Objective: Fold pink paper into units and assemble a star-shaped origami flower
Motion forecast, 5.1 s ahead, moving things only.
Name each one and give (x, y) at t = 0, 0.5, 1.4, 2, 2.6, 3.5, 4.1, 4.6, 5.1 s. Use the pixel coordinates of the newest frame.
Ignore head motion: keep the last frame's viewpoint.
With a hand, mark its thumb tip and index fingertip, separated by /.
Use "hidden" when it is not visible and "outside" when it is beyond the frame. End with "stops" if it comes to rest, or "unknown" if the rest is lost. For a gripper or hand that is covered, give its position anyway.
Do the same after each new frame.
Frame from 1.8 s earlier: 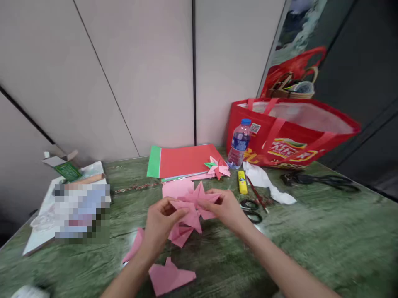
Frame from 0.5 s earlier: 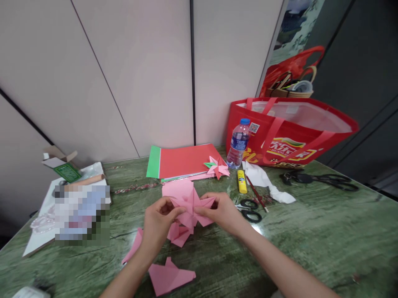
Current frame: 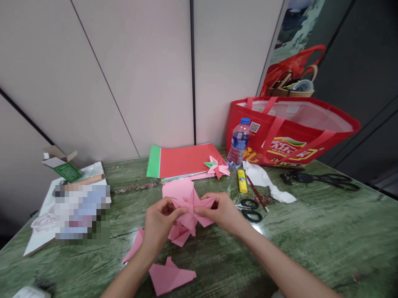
pink origami star assembly: (192, 208) (192, 209) (193, 211) (193, 215) (192, 217) (195, 213) (196, 210) stops
left hand: (186, 207)/(178, 213) (187, 207)/(181, 213) (189, 210)/(186, 208) (189, 212)/(186, 213) (189, 213)/(187, 217) (184, 209)/(189, 210) (188, 209)/(187, 212) (184, 213)/(186, 204) (184, 213)/(188, 213)
right hand: (195, 211)/(199, 212) (195, 212)/(200, 213) (196, 214)/(201, 215) (196, 219)/(203, 219) (196, 219)/(201, 217) (198, 215)/(206, 214) (200, 211)/(205, 211) stops

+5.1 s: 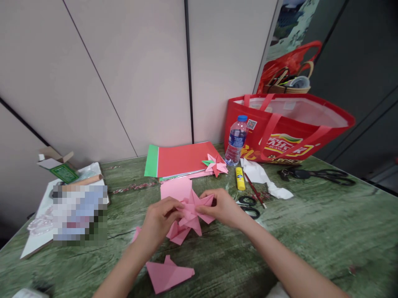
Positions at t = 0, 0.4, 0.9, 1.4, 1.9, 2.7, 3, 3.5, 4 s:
right hand: (198, 210)/(203, 210) (197, 210)/(202, 210) (195, 216)/(200, 215) stops

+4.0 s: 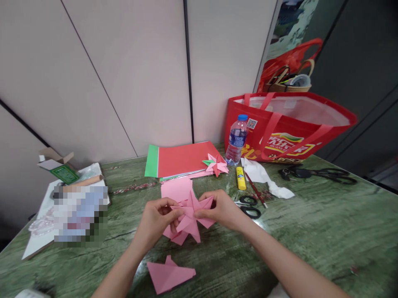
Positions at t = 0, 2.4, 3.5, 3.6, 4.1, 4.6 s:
pink origami star assembly: (192, 213) (191, 217) (190, 217) (189, 218) (198, 193) (199, 192)
pink partial cluster of origami units: (177, 234) (177, 234) (177, 234) (177, 234) (177, 234) (183, 227)
left hand: (187, 210)/(181, 211) (183, 206)/(183, 205) (192, 220)/(183, 233) (191, 221)/(183, 227) (176, 197)/(175, 200) (174, 240)/(179, 222)
right hand: (195, 216)/(203, 213) (193, 219)/(193, 214) (192, 221)/(193, 215) (192, 219)/(192, 214) (202, 195)/(202, 189) (203, 192)/(202, 187)

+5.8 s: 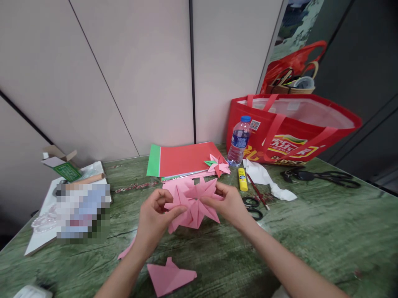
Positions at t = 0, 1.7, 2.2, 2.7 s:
pink origami star assembly: (200, 199) (196, 214) stops
pink partial cluster of origami units: (179, 209) (185, 215) stops
left hand: (186, 207)/(173, 202) (188, 206)/(184, 218) stops

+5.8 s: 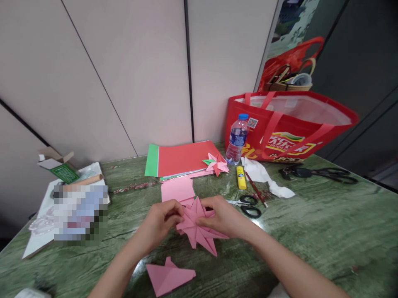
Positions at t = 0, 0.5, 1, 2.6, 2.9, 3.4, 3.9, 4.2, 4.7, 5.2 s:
pink origami star assembly: (197, 222) (196, 229) (196, 228) hidden (194, 215) (194, 214) (197, 208) (198, 200) (193, 206) (195, 215)
pink partial cluster of origami units: (186, 225) (185, 229) (185, 230) hidden (181, 220) (181, 219) (183, 216) (191, 215) (190, 221) (191, 227)
left hand: (181, 219)/(183, 219) (186, 212)/(182, 212) (187, 217)/(190, 215) (169, 212)/(170, 217) unknown

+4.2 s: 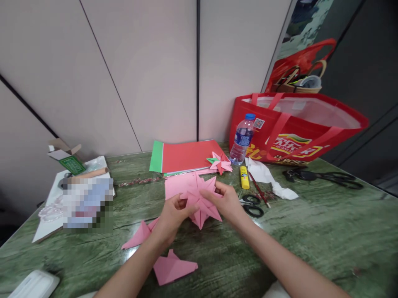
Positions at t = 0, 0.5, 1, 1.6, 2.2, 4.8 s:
pink origami star assembly: (201, 196) (196, 202) (198, 210) (207, 201) (215, 185) (204, 208)
pink partial cluster of origami units: (193, 210) (193, 216) (193, 222) (204, 224) (199, 223) (197, 212)
left hand: (200, 205)/(197, 198) (198, 205)/(192, 201) (198, 211)/(195, 205) (195, 201)/(197, 197) (201, 229)/(202, 210) (199, 203)/(189, 213)
right hand: (201, 192)/(201, 191) (197, 199)/(197, 196) (202, 204)/(202, 191) (206, 202)/(206, 193) (216, 187)/(217, 179) (204, 210)/(208, 202)

